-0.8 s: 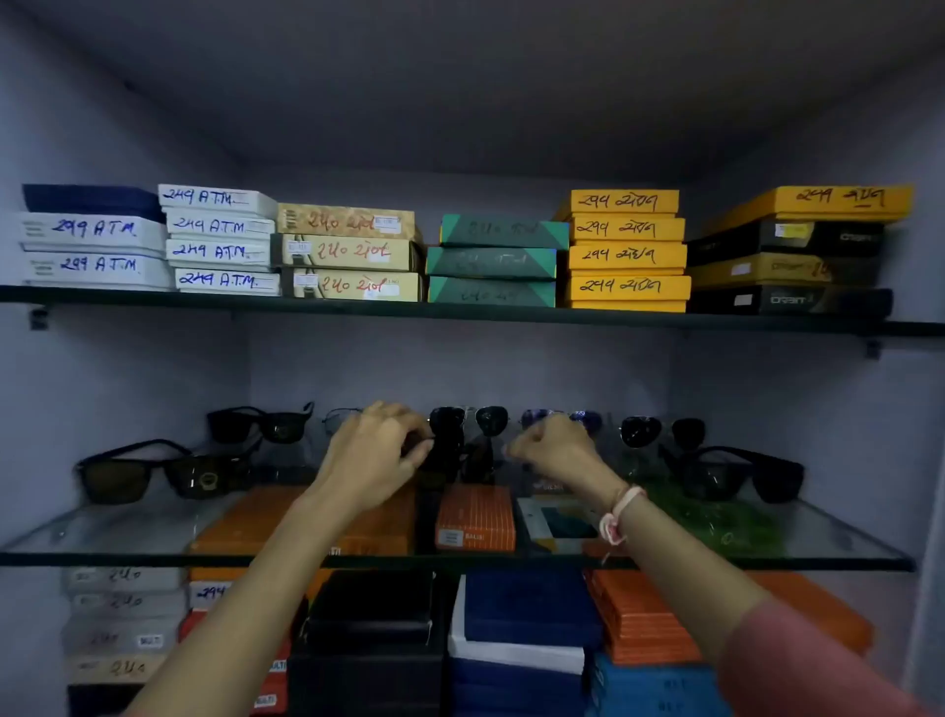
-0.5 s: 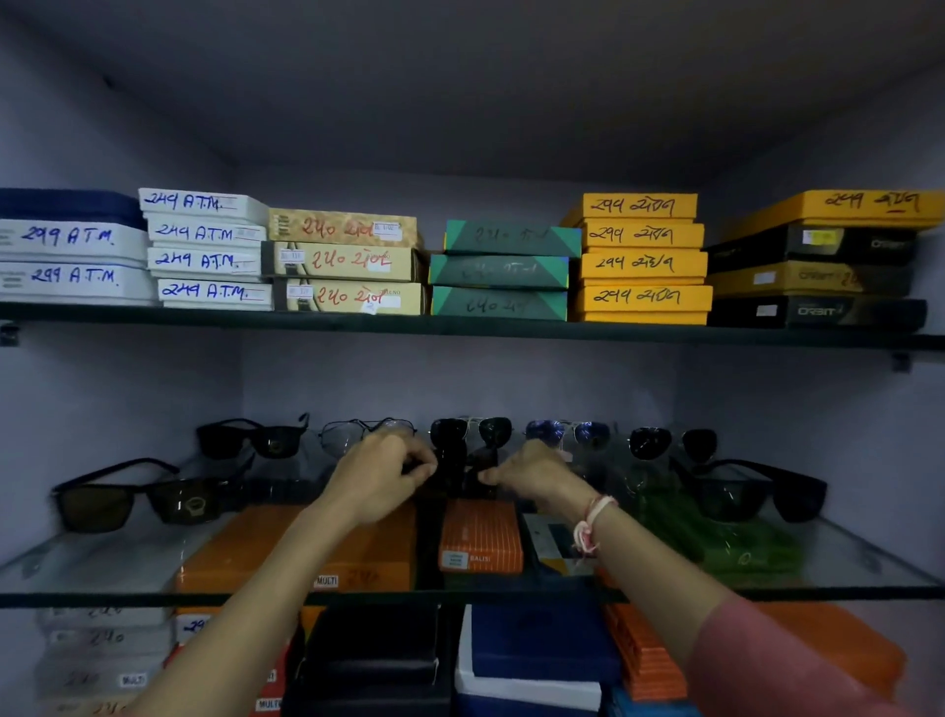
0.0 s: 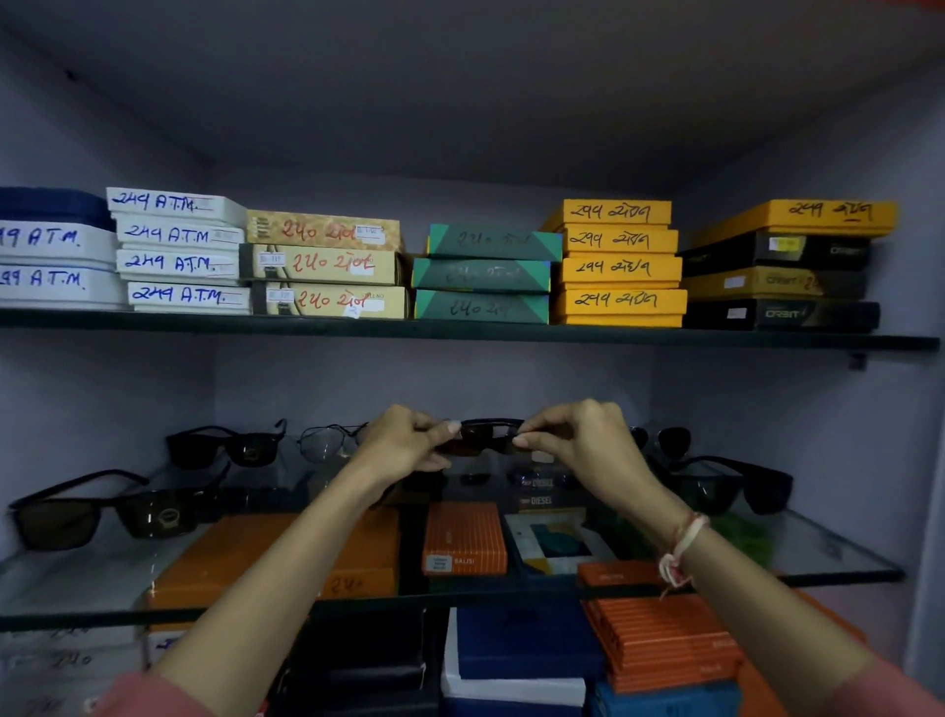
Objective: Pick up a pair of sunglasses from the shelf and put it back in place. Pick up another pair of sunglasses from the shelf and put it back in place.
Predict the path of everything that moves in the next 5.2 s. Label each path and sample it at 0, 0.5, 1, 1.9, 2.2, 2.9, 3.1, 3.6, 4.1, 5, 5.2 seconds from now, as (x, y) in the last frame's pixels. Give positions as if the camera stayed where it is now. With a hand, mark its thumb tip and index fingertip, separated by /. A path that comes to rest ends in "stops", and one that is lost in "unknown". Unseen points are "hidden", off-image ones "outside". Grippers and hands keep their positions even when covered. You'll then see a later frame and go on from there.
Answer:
dark-framed tinted sunglasses: (484, 435) (521, 451) (572, 455) (592, 495) stops
black sunglasses: hidden hidden hidden hidden hidden (420, 478) (407, 460) (420, 438) (424, 443) (447, 465) (450, 486)
left hand: (458, 425)/(449, 430) (496, 452)/(475, 465) (525, 426)/(503, 443) (548, 471)/(542, 481) (477, 450)/(452, 469) (363, 473)/(335, 465) (387, 454)/(387, 428) (387, 420)/(408, 399) (356, 431)/(371, 415) (391, 431)/(379, 440) (389, 459)/(376, 472)
right hand: (514, 438)/(517, 433) (561, 416)/(560, 416) (608, 425)/(625, 440) (639, 465)/(661, 468) (571, 429)/(615, 433) (395, 476)/(431, 475) (405, 441)/(426, 460) (453, 395)/(460, 399) (468, 437)/(464, 437) (497, 432)/(515, 433) (507, 457)/(526, 450)

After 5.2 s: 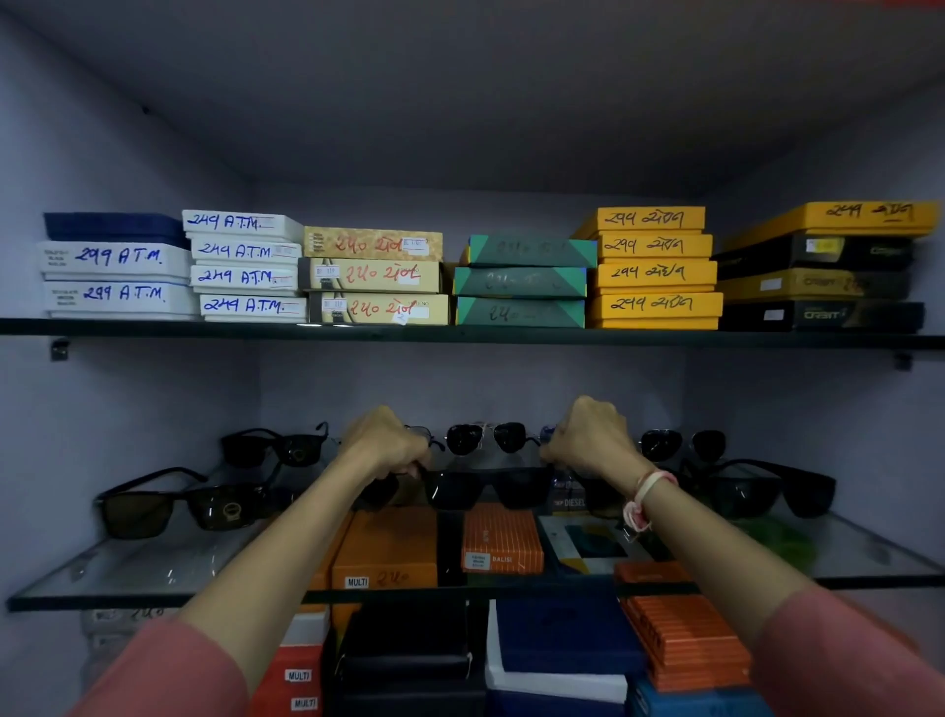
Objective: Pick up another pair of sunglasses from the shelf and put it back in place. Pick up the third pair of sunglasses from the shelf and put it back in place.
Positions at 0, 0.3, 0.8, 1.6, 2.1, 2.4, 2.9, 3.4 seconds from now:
brown-lens sunglasses: (372, 489) (372, 489) (376, 480) (379, 452) (372, 427) (374, 439) (361, 487) (368, 498)
left hand: (431, 459)/(419, 471) (437, 468)/(420, 472) (406, 447)/(368, 448) (343, 457)/(335, 442) (318, 397)/(305, 397) (311, 415)/(297, 423) (300, 466)/(269, 463) (305, 472)/(268, 469)
right hand: (544, 458)/(563, 452) (541, 467)/(568, 458) (515, 449)/(540, 440) (399, 445)/(416, 445) (391, 402)/(407, 407) (418, 403)/(438, 414) (403, 444)/(419, 451) (396, 464)/(424, 468)

